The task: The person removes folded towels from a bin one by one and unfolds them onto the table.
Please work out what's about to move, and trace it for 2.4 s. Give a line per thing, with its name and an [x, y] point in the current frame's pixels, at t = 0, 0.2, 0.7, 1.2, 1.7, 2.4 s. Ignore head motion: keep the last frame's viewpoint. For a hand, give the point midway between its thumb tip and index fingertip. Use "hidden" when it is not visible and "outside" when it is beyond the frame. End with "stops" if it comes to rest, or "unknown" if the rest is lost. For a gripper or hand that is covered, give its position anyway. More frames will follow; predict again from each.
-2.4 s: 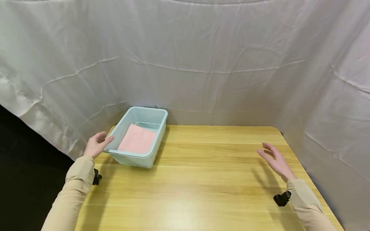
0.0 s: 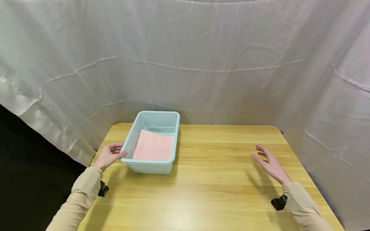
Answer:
light blue plastic bin: [152, 141] [155, 142] [164, 146] [174, 149] [182, 153] [187, 156]
pink towel: [154, 146] [157, 148] [166, 151] [174, 155] [181, 159] [186, 162]
left hand: [127, 149] [131, 151] [140, 155] [149, 159] [156, 163] [163, 167]
right hand: [255, 150] [252, 149] [242, 147] [231, 144] [217, 143] [197, 141]

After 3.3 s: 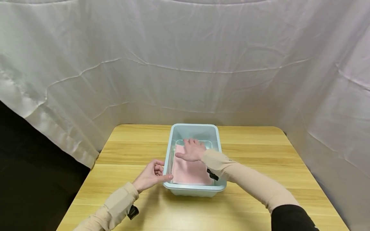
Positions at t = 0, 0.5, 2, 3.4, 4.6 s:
light blue plastic bin: hidden [195, 158] [194, 159] [192, 158] [168, 153]
pink towel: [193, 166] [193, 166] [192, 165] [191, 153] [190, 133]

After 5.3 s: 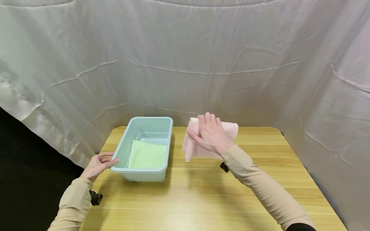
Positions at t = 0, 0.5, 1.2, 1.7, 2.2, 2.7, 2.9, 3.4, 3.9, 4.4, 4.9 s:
pink towel: hidden [212, 146] [210, 156] [208, 160] [204, 160] [204, 163] [204, 165] [201, 168] stops

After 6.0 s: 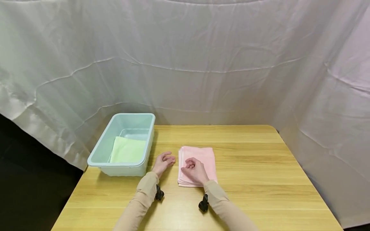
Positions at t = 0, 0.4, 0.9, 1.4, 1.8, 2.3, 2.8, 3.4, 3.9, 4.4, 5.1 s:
pink towel: [197, 167] [197, 167] [197, 167] [197, 167] [197, 167] [197, 167] [198, 167] [198, 167] [198, 167] [199, 166] [209, 165]
left hand: [173, 156] [173, 156] [171, 157] [171, 158] [171, 157] [171, 157] [171, 157] [172, 156] [177, 158] [180, 159] [182, 160]
right hand: [185, 166] [182, 167] [181, 167] [184, 168] [186, 166] [181, 166] [184, 166] [187, 166] [190, 165] [202, 160] [233, 157]

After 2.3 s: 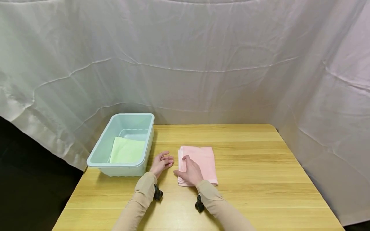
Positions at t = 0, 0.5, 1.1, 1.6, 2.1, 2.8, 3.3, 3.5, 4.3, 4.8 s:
pink towel: [197, 166] [197, 166] [198, 166] [198, 166] [199, 166] [209, 165] [214, 166] stops
left hand: [170, 157] [170, 157] [172, 156] [176, 158] [180, 159] [181, 159] [181, 160] [181, 160] [191, 168] [189, 166]
right hand: [180, 166] [183, 165] [186, 166] [190, 164] [201, 159] [232, 156] [251, 164] [252, 164] [223, 166] [219, 169]

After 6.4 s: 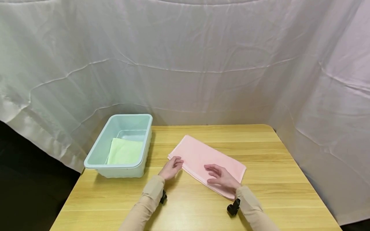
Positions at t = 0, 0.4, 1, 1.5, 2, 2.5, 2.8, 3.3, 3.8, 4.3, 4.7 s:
left hand: [183, 162] [183, 158] [188, 160] [188, 154] [187, 151] [179, 154] [176, 155] stops
right hand: [208, 174] [205, 175] [215, 167] [210, 170] [206, 172] [198, 171] [190, 169] [187, 170] [188, 170] stops

